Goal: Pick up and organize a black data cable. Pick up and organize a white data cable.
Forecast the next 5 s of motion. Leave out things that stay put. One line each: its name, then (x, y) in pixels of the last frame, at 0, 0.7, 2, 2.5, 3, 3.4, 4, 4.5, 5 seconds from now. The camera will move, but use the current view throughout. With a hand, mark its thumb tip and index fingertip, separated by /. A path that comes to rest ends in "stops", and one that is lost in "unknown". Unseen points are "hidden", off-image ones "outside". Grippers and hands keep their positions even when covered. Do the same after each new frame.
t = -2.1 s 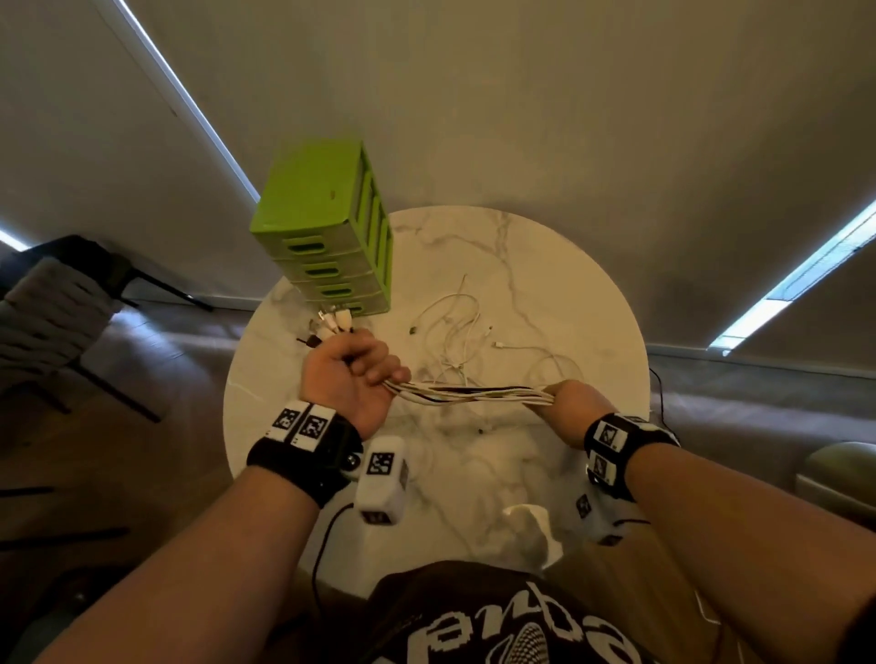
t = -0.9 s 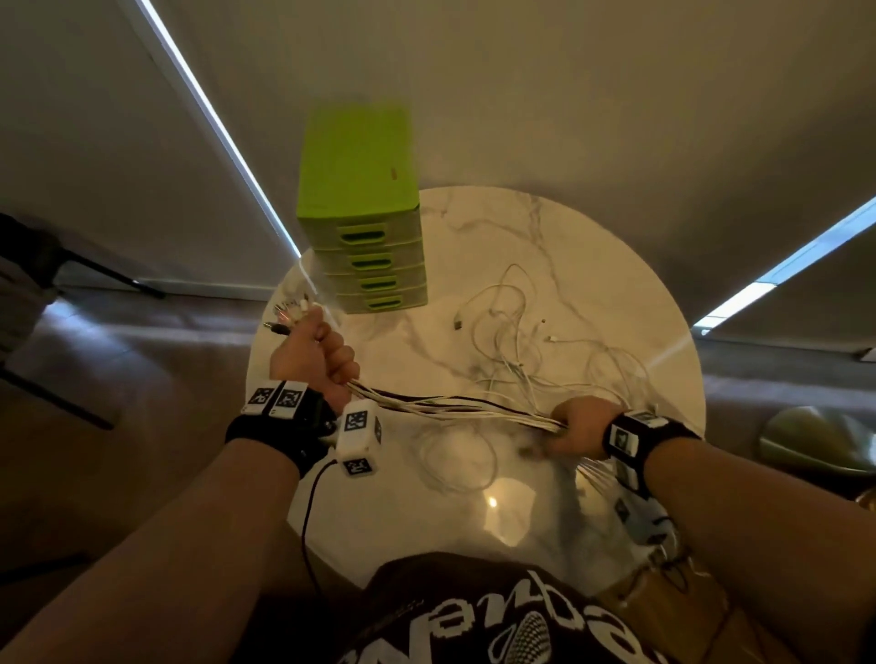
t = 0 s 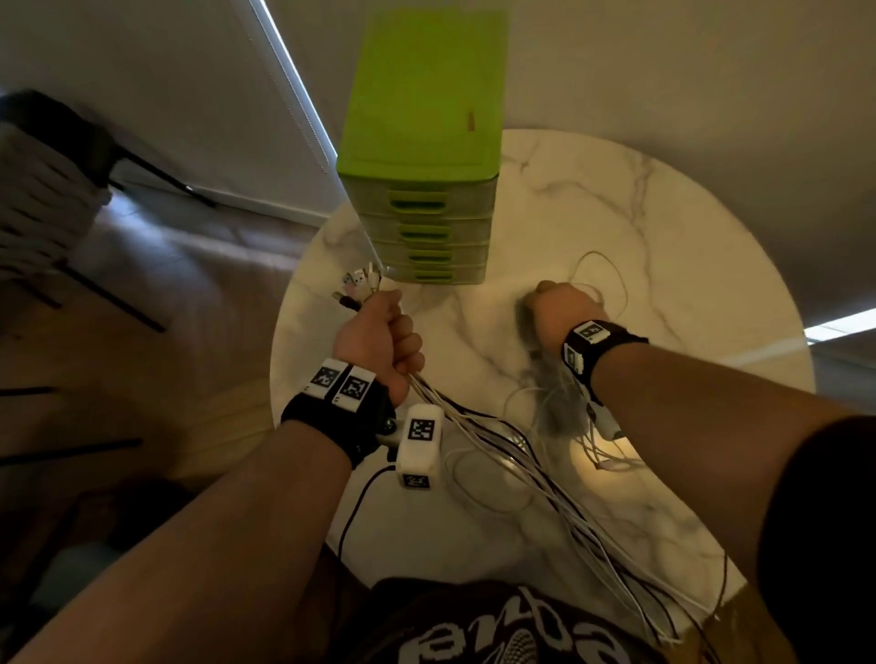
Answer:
bundle of black and white cables: (479, 433) (487, 453) (425, 475) (423, 484) (421, 477) (438, 480) (492, 499) (588, 537) (627, 569)
white data cable: (602, 263) (481, 293) (490, 322) (475, 349) (480, 307) (524, 199) outside (822, 440) (823, 535)
left hand: (399, 299)/(384, 321) (421, 328)/(418, 347) (310, 299)/(317, 326) (447, 314)/(436, 354) (293, 276)/(305, 323) (329, 287)/(338, 334) (398, 292)/(411, 340) (527, 348)/(543, 389) (652, 440)/(654, 469)
right hand: (544, 311)/(535, 306) (492, 281)/(470, 310) (571, 249)/(569, 250) (485, 321)/(487, 325) (553, 330)/(551, 342) (611, 201)/(583, 194) outside (837, 351)/(794, 347) (769, 483)/(758, 480)

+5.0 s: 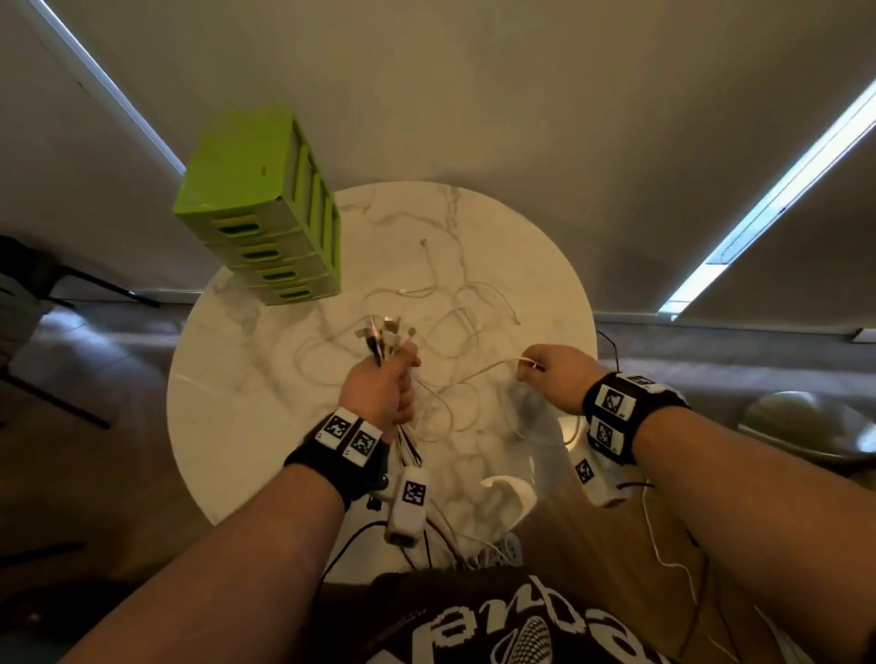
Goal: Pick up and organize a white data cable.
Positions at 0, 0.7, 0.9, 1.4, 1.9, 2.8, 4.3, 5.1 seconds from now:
bundle of black and white cables: (408, 445) (404, 452) (410, 442) (444, 395) (450, 365) (427, 383) (451, 408) (403, 395)
white data cable: (493, 366) (553, 389) (541, 463) hidden hidden hidden hidden hidden
left hand: (408, 346)/(411, 365) (404, 357)/(410, 373) (405, 342)/(399, 360) (392, 258)/(384, 287) (332, 278)/(332, 304) (321, 262)/(309, 307) (416, 314)/(441, 320) (307, 333)/(289, 382)
right hand: (520, 371)/(522, 375) (636, 364)/(634, 375) (612, 381)/(613, 383) (438, 453)/(438, 452) (542, 378)/(537, 387) (473, 425)/(466, 365) (394, 337)/(407, 239) (481, 353)/(465, 347)

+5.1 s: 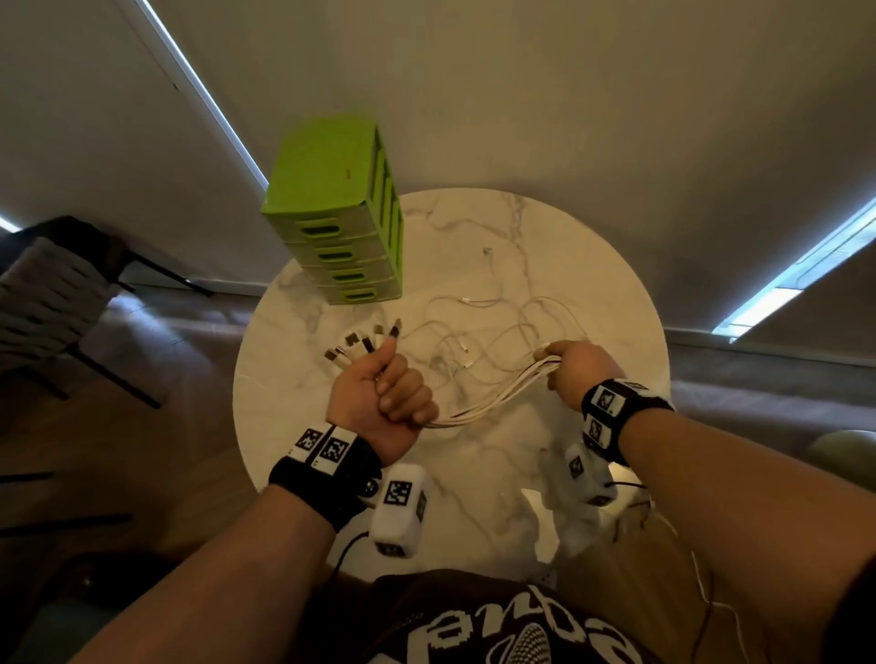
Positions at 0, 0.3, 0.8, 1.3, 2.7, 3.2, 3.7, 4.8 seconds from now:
bundle of black and white cables: (479, 408) (393, 372) (377, 358) (374, 373) (371, 394) (335, 397) (328, 373) (332, 390)
white data cable: (497, 290) (497, 290) (497, 290) (494, 268) (363, 342) (395, 335) (357, 270) (355, 226)
left hand: (396, 340)/(380, 389) (285, 280)/(284, 314) (279, 286)/(261, 308) (295, 303)/(280, 311) (328, 292)/(336, 315) (219, 273)/(228, 302) (287, 228)/(320, 238) (279, 267)/(287, 277)
right hand: (554, 369)/(536, 362) (461, 431)/(490, 446) (475, 411)/(505, 414) (474, 269)/(488, 276) (355, 345)/(358, 346) (477, 332)/(475, 344) (330, 265)/(329, 269) (319, 179)/(304, 180)

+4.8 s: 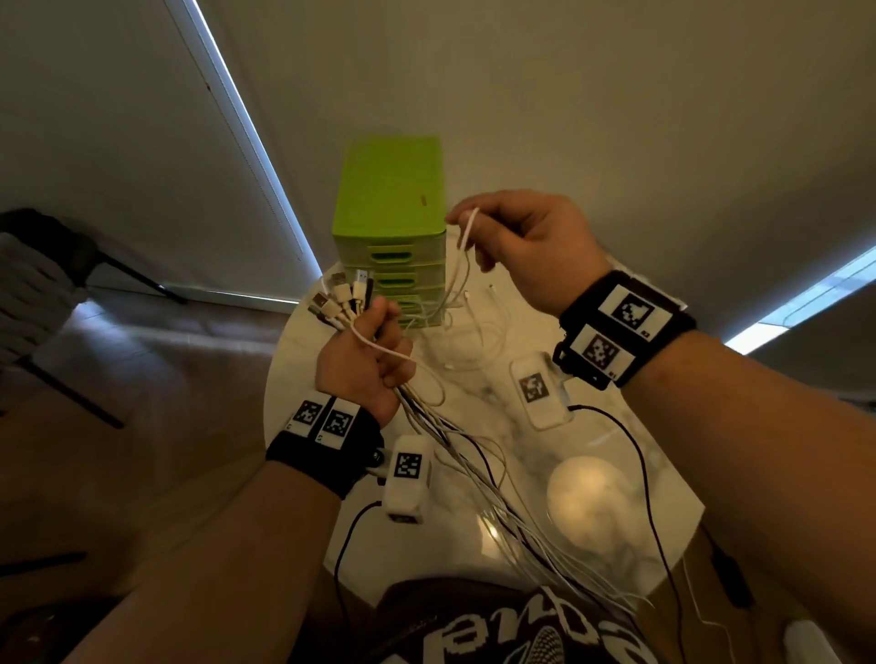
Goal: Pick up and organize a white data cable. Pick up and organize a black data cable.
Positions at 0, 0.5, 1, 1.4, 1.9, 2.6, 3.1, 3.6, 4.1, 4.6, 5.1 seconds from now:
bundle of black and white cables: (445, 435) (459, 436) (442, 436) (449, 426) (457, 431) (550, 458) (623, 474) (633, 474) (689, 456) (650, 428) (625, 484)
white data cable: (463, 260) (533, 288) (498, 301) (499, 292) (513, 302) (568, 365) (716, 432) hidden hidden hidden hidden
left hand: (383, 300)/(398, 312) (440, 302)/(451, 320) (392, 308)/(393, 314) (398, 292)/(397, 301) (390, 291)/(401, 296) (551, 340)/(573, 336) (614, 347)/(608, 371) (624, 364)/(642, 370) (659, 311)/(675, 354) (634, 302)/(646, 347) (637, 342)/(649, 389)
right hand: (469, 216)/(453, 217) (461, 268)/(450, 264) (433, 354)/(417, 334) (462, 362)/(463, 372) (585, 300)/(572, 299) (556, 372)/(549, 385) (673, 372)/(648, 326) (647, 356)/(644, 350) (689, 391)/(617, 336) (680, 447)/(670, 454) (648, 528)/(627, 521)

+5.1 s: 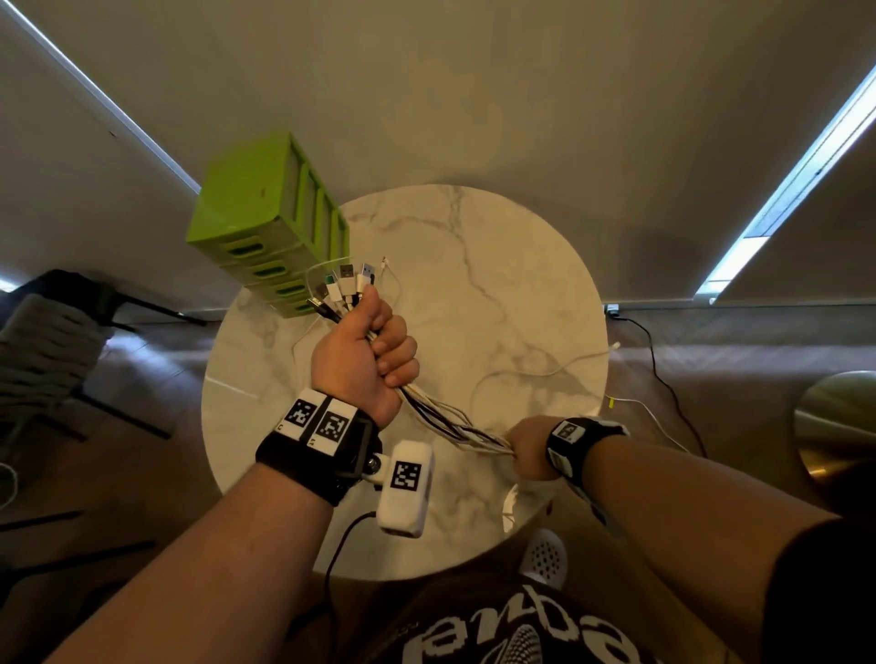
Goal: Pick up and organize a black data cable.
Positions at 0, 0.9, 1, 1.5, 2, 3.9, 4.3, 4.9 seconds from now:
bundle of black and white cables: (445, 422) (427, 359) (417, 354) (343, 385) (316, 376) (269, 394) (276, 367) (332, 346)
left hand: (371, 286)/(375, 327) (266, 246)/(279, 299) (235, 257)/(256, 307) (233, 295)/(247, 345) (176, 309)/(178, 350) (264, 313)/(234, 290) (202, 287)/(201, 308) (193, 310)/(191, 334)
right hand: (521, 463)/(512, 460) (516, 407)/(544, 422) (516, 390)/(554, 420) (346, 404)/(348, 329) (413, 396)/(427, 407) (164, 304)/(168, 264) (348, 438)/(353, 441) (527, 314)/(526, 316)

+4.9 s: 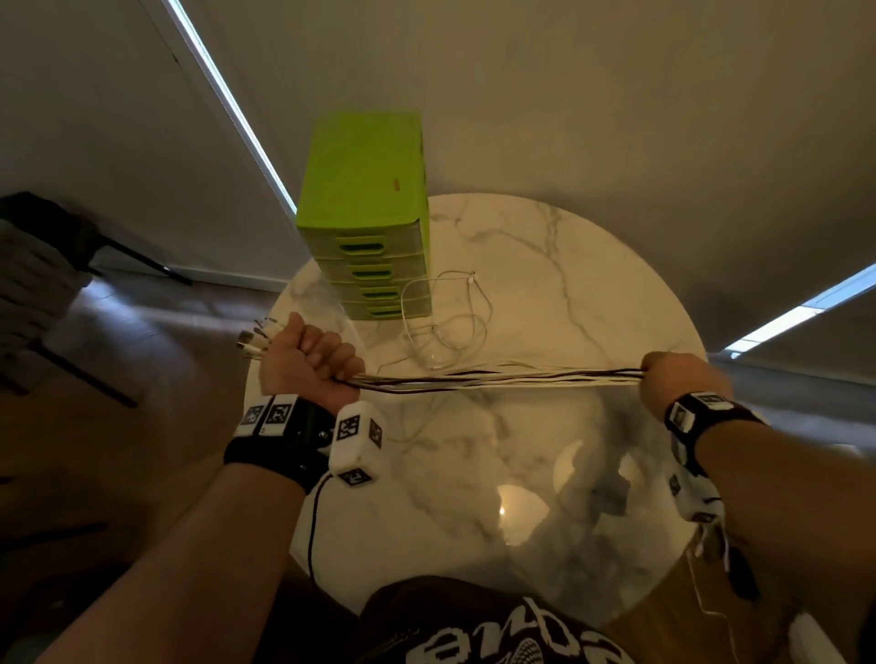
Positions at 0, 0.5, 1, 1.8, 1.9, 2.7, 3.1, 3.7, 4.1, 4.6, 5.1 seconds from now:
bundle of black and white cables: (452, 381) (444, 426) (394, 487) (417, 431) (421, 448) (481, 493) (507, 481) (524, 501) (515, 472) (537, 492) (531, 523)
thin white data cable: (449, 340) (449, 340) (451, 367) (425, 374) (426, 372) (494, 322) (506, 398) (493, 321) (501, 378) (499, 373) (504, 357)
left hand: (303, 315)/(308, 350) (311, 345)/(307, 379) (316, 381)/(301, 413) (342, 343)/(352, 339) (350, 355)/(356, 354) (415, 439)/(417, 462) (408, 403)/(423, 417) (478, 398)/(486, 422) (424, 355)/(462, 358) (468, 366)/(494, 385) (494, 425)/(502, 451)
right hand: (661, 377)/(651, 376) (525, 398)/(523, 368) (472, 389)/(477, 384) (459, 389)/(455, 392) (472, 384)/(459, 363) (588, 282)/(560, 261) (606, 374)/(586, 386) (538, 306)/(529, 324) (530, 410)/(519, 413) (558, 411)/(540, 419) (527, 298)/(514, 306)

